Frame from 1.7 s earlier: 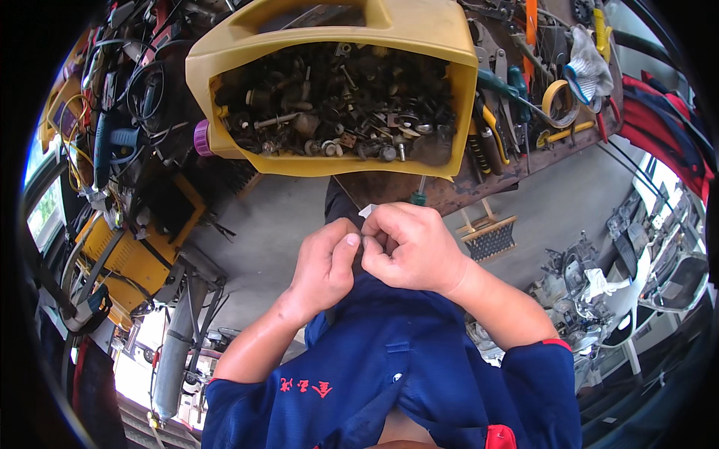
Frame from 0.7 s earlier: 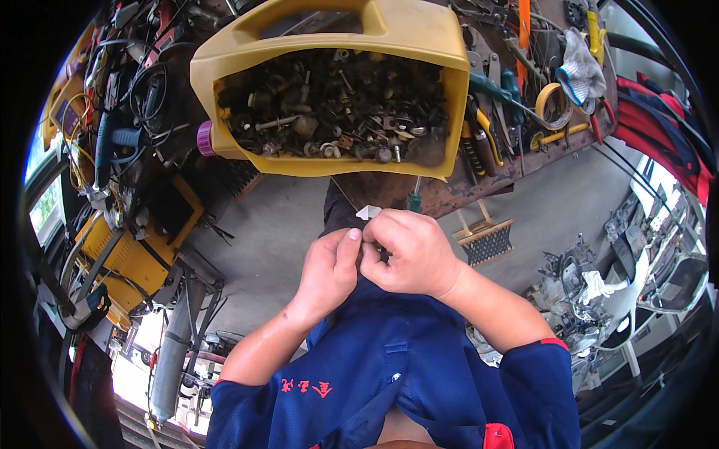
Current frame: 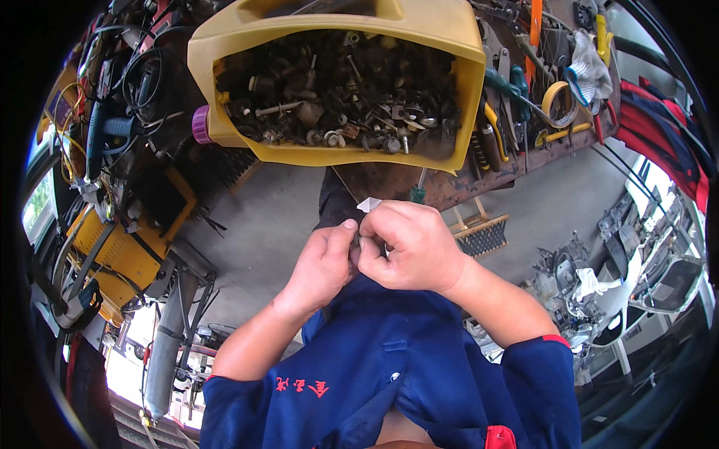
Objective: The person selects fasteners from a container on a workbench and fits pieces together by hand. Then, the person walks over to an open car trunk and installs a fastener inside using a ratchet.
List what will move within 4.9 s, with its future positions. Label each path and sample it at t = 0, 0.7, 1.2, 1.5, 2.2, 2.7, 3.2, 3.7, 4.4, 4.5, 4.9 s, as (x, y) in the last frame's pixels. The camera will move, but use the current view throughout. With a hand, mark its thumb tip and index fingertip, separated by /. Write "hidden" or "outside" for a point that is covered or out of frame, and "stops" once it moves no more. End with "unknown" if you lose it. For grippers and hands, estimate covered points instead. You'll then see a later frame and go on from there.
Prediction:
yellow cut-open jug of fasteners: (337, 79) (337, 79) (337, 79) (337, 79) (337, 79) (337, 79) (337, 79) (337, 79) (337, 79) (348, 62) (354, 60)
dark metal bolt: (356, 239) (367, 249) (329, 248) (322, 253) (322, 252) (318, 248) (290, 246) (240, 206) (188, 151) (195, 106) hidden
left hand: (351, 224)/(359, 258) (360, 233)/(364, 263) (315, 230)/(337, 261) (309, 236)/(329, 265) (311, 236)/(332, 264) (306, 230)/(326, 262) (278, 229)/(301, 257) (225, 184)/(246, 216) (179, 140)/(197, 161) (184, 97)/(201, 109) (200, 81)/(223, 85)
right hand: (369, 240)/(380, 235) (380, 249)/(391, 247) (266, 114)/(236, 80) (370, 123)/(358, 101) (382, 122)/(357, 93) (290, 128)/(263, 107) (391, 126)/(383, 110) (413, 135)/(388, 102) (469, 126)/(487, 106) (457, 106)/(453, 88) (462, 67)/(447, 69)

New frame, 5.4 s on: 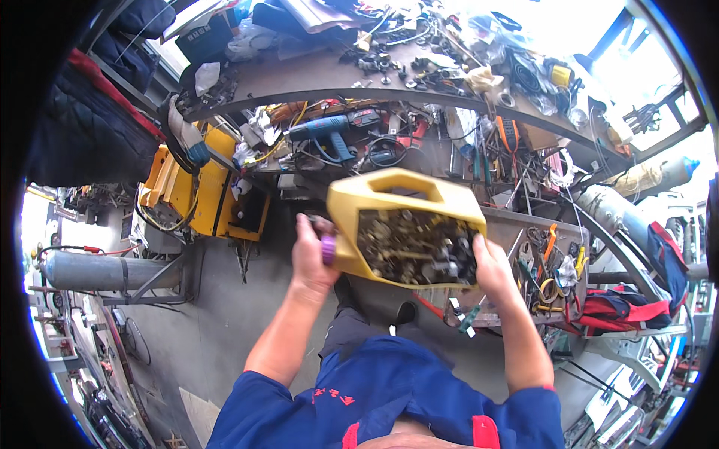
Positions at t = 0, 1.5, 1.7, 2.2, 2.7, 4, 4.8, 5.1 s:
yellow cut-open jug of fasteners: (407, 230) (151, 180) (151, 180) (151, 180) hidden hidden hidden hidden
left hand: (298, 214)/(316, 226) (142, 344)/(157, 350) (145, 372)/(152, 376) (118, 378)/(123, 381) (95, 359)/(98, 363) (61, 265)/(63, 268) (58, 250)/(59, 251) (56, 244)/(57, 245)
right hand: (477, 236)/(469, 244) (147, 347)/(145, 344) (145, 371)/(146, 367) (120, 377)/(122, 378) (100, 359)/(100, 359) (61, 266)/(61, 266) (58, 249)/(58, 248) (56, 242)/(55, 242)

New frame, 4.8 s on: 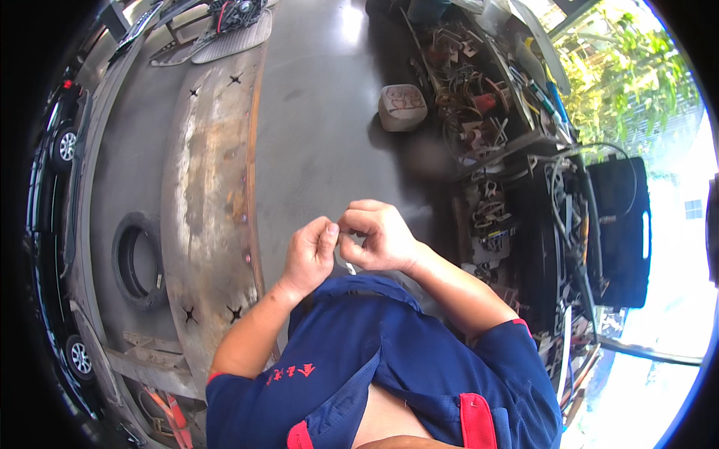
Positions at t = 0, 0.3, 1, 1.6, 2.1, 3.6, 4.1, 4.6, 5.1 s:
dark metal bolt: hidden (338, 52) outside outside outside outside outside outside outside
left hand: (336, 225)/(328, 240) (334, 48)/(334, 63) outside outside outside outside outside outside outside
right hand: (347, 238)/(352, 234) (350, 51)/(348, 46) outside outside outside outside outside outside outside

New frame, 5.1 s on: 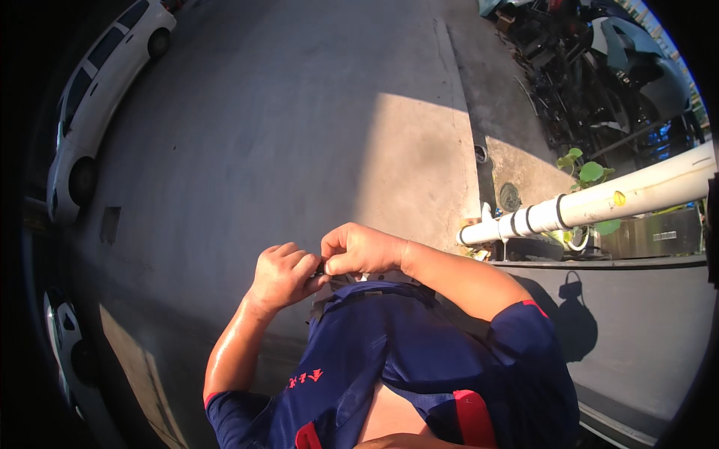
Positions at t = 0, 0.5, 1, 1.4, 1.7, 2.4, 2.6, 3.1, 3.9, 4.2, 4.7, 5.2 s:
dark metal bolt: (318, 269) (334, 25) outside outside outside outside outside outside outside outside outside outside
left hand: (325, 272)/(312, 264) (329, 33)/(334, 20) outside outside outside outside outside outside outside outside outside outside
right hand: (327, 269)/(334, 269) (339, 21)/(340, 25) outside outside outside outside outside outside outside outside outside outside

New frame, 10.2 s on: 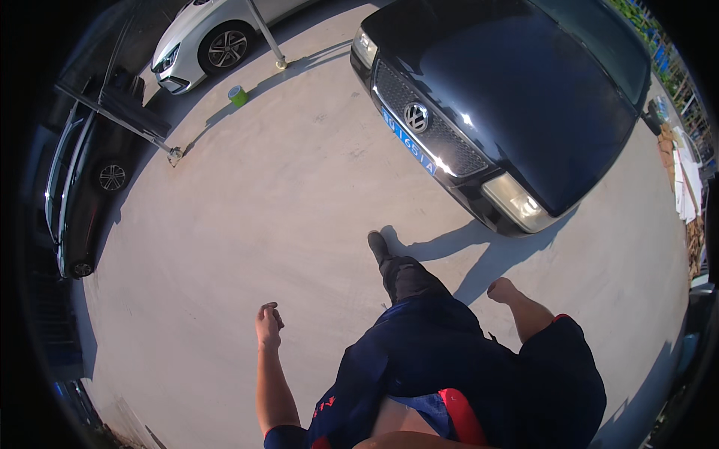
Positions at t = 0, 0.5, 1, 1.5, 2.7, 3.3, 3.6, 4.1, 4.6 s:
left hand: (271, 311)/(277, 306) (237, 221)/(243, 224) (225, 66)/(229, 68) (258, 31)/(260, 34) outside outside outside outside outside
right hand: (489, 297)/(487, 297) (323, 87)/(323, 88) (320, 43)/(323, 46) outside/(334, 2) outside outside outside outside outside

